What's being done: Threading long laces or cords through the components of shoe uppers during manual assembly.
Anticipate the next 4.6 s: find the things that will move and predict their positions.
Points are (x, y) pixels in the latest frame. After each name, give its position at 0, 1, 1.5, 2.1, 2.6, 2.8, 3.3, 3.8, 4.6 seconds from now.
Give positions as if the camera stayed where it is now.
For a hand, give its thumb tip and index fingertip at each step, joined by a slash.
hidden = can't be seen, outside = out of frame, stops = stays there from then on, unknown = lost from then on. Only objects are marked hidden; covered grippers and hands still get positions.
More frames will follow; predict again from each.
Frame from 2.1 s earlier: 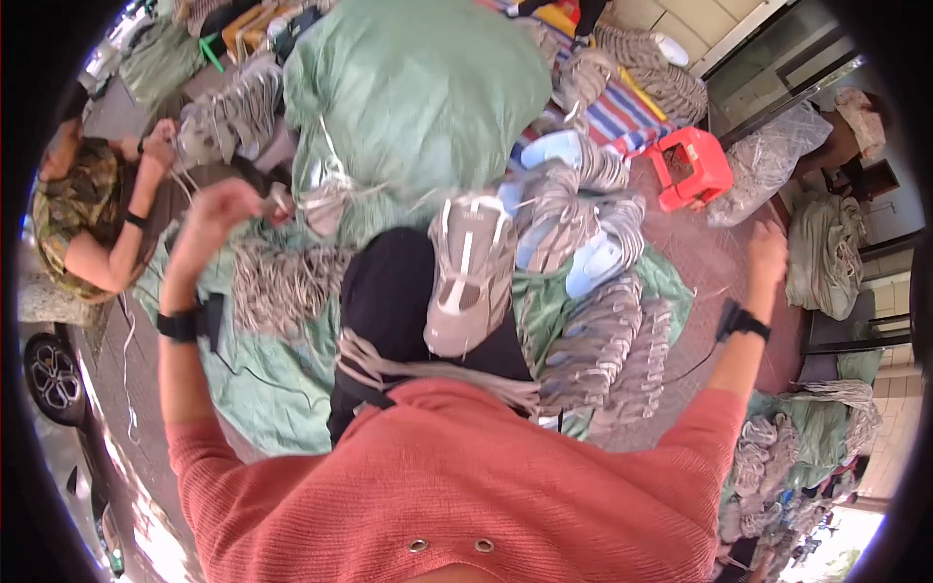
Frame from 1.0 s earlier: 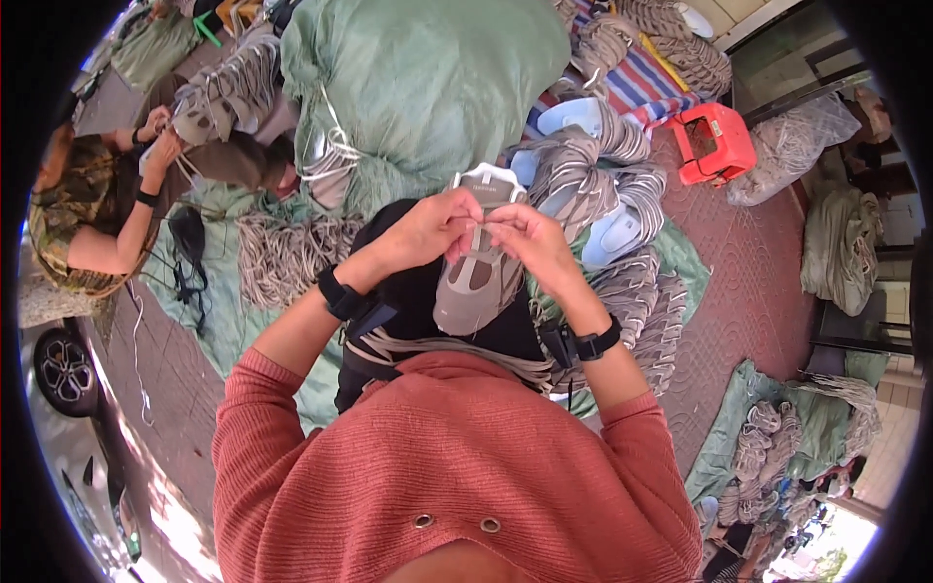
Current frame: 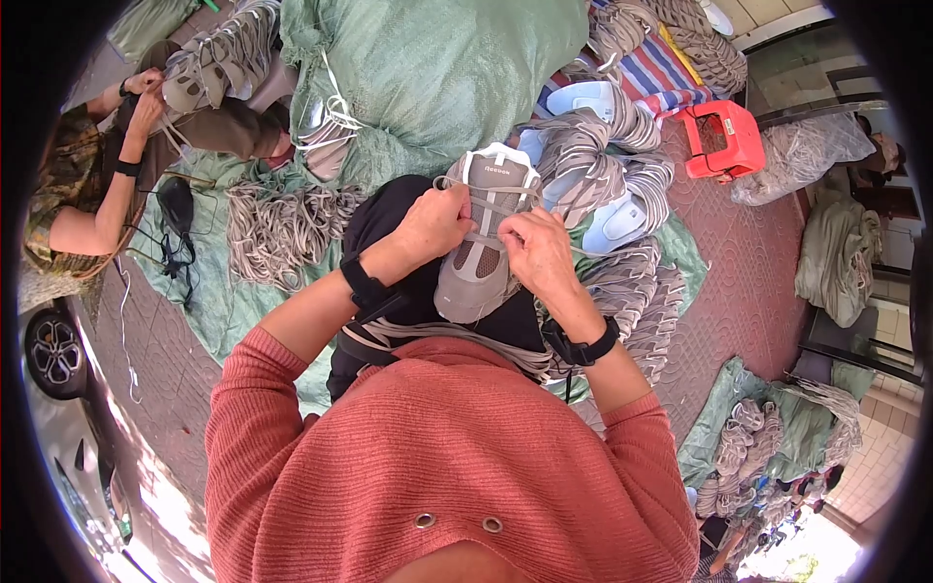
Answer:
grey-beige shoelace: (487, 240) (468, 224) (486, 241) (483, 245) (478, 243) (491, 249) (499, 207) (595, 183) (490, 244)
left hand: (473, 225)/(463, 217) (450, 229)/(447, 224) (469, 228)/(465, 225) (467, 229)/(464, 224) (463, 231)/(464, 222) (469, 241)/(470, 228) (416, 308)/(416, 276) (424, 228)/(425, 218) (484, 232)/(467, 220)
right hand: (508, 237)/(509, 237) (481, 234)/(485, 233) (506, 241)/(510, 237) (502, 244)/(508, 241) (499, 245)/(501, 242) (518, 243)/(521, 238) (577, 190)/(581, 172) (803, 257)/(801, 247) (511, 245)/(514, 243)

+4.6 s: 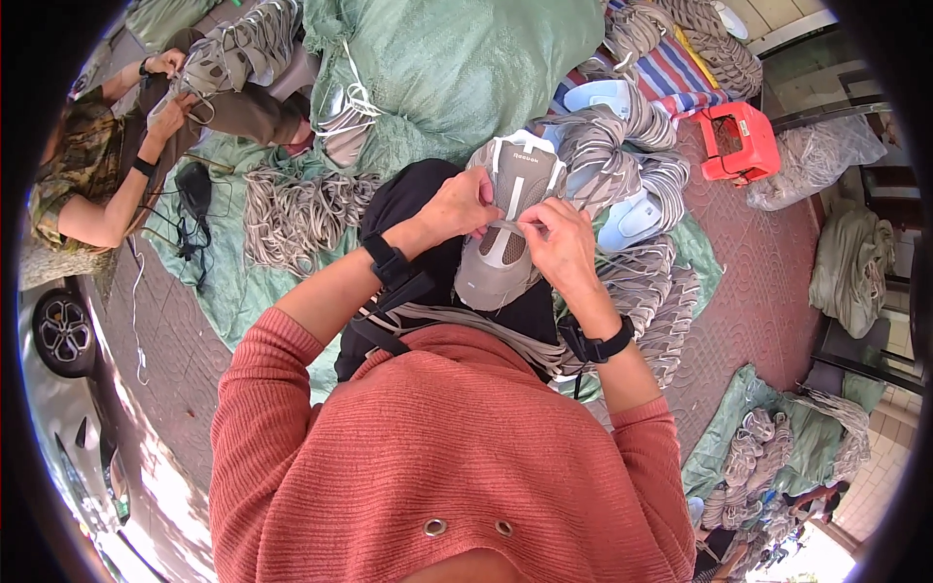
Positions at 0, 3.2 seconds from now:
grey-beige shoelace: (506, 224) (497, 245)
left hand: (501, 213)/(485, 200) (316, 66)/(328, 53)

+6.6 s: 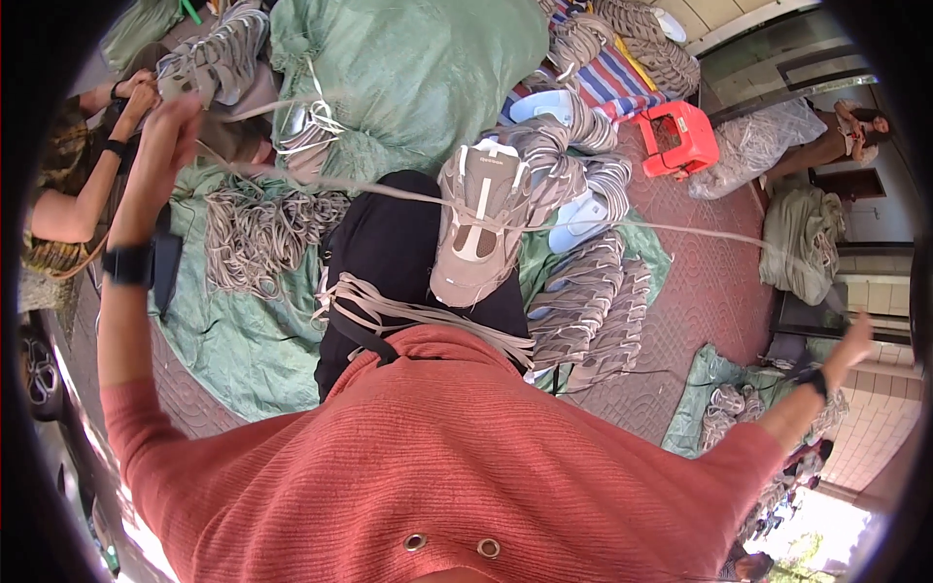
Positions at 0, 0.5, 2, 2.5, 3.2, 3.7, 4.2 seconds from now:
grey-beige shoelace: (481, 222) (446, 231) (449, 214) (453, 218) (453, 214) (446, 209) (452, 223)
grey shoe upper with white trim: (480, 223) (480, 223) (466, 228) stops
left hand: (215, 96)/(223, 99) (428, 202)/(442, 206) (433, 212)/(433, 209) (442, 226)/(439, 225) (442, 218)/(436, 220) (440, 220)/(442, 189) (439, 229)/(438, 210)
right hand: (861, 318)/(859, 313) (458, 254)/(450, 243) (464, 207)/(462, 205) (467, 215)/(461, 212) (463, 209)/(455, 206) (457, 211)/(447, 208) (449, 220)/(445, 218)

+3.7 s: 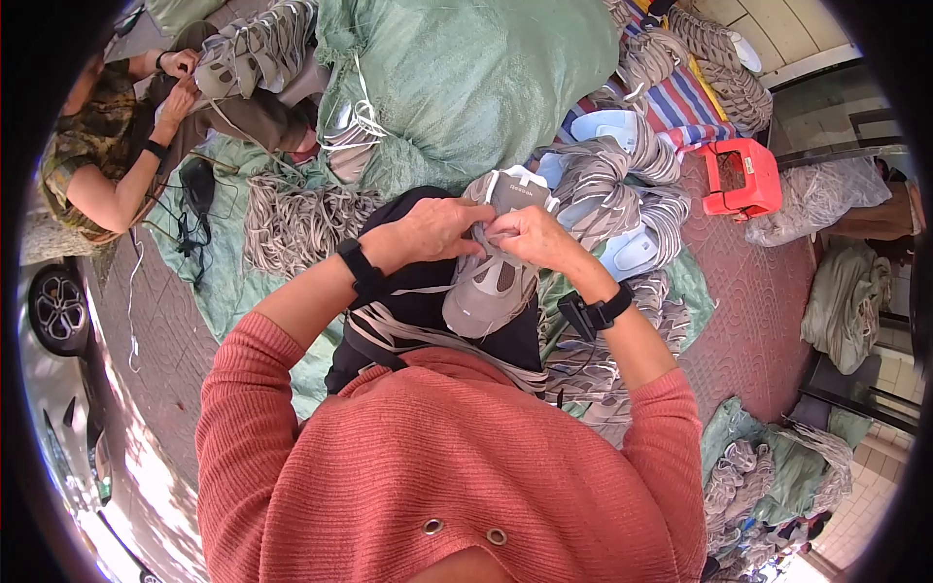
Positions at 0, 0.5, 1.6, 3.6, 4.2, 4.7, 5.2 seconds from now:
grey-beige shoelace: (488, 238) (493, 252) (519, 247) (482, 234) (501, 256) stops
left hand: (480, 250)/(487, 217) (478, 257)/(480, 237) (488, 253)/(495, 236) (304, 121)/(316, 108) (492, 220)/(495, 211) (497, 251)/(512, 246) (499, 260)/(504, 262)
right hand: (500, 241)/(490, 235) (491, 248)/(488, 244) (762, 230)/(758, 217) (529, 262)/(529, 264) (527, 264)/(515, 273) (514, 269)/(508, 274) (511, 270)/(528, 245)

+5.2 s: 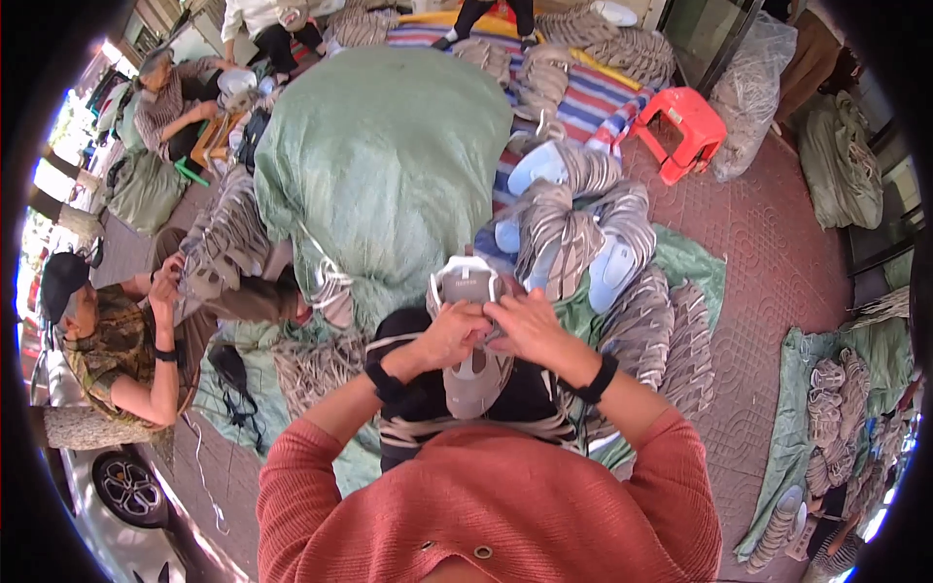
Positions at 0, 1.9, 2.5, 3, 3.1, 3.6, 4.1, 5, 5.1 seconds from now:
grey-beige shoelace: (484, 332) (430, 316) (491, 318) (497, 315) (494, 311) (474, 330) stops
left hand: (478, 336)/(484, 335) (149, 202)/(150, 191) (482, 332)/(482, 318) (477, 332)/(481, 315) (477, 329)/(482, 313) (464, 333)/(462, 322) (460, 318)/(466, 313) (467, 329)/(471, 313) (459, 326)/(465, 307)
right hand: (492, 339)/(494, 312) (498, 323)/(493, 315) (503, 320)/(494, 307) (498, 321)/(490, 306) (499, 320)/(490, 305) (492, 331)/(479, 324) (491, 343)/(486, 337) (498, 332)/(496, 325) (497, 320)/(495, 316)

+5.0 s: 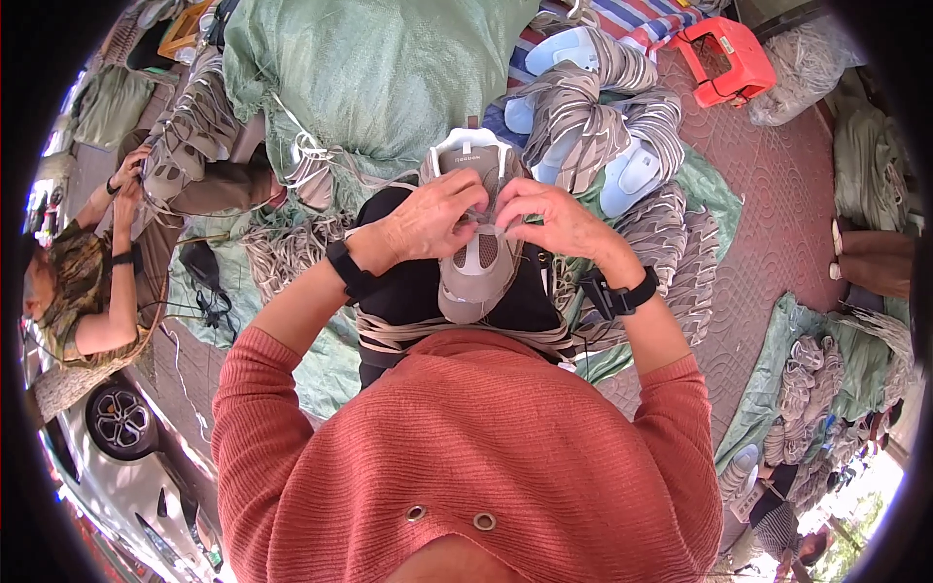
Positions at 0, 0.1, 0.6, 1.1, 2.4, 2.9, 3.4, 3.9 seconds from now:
grey-beige shoelace: (487, 223) (485, 222) (479, 220) (471, 192) (460, 187) (458, 142) hidden hidden
left hand: (471, 226)/(478, 208) (462, 220)/(472, 200) (469, 196)/(458, 192) (451, 123)/(432, 135) (468, 151)/(485, 158) (426, 138)/(445, 142) unknown
right hand: (509, 234)/(508, 226) (508, 219)/(507, 214) (514, 233)/(520, 230) (506, 210)/(504, 203) (467, 203)/(466, 194) (461, 95)/(458, 106) unknown

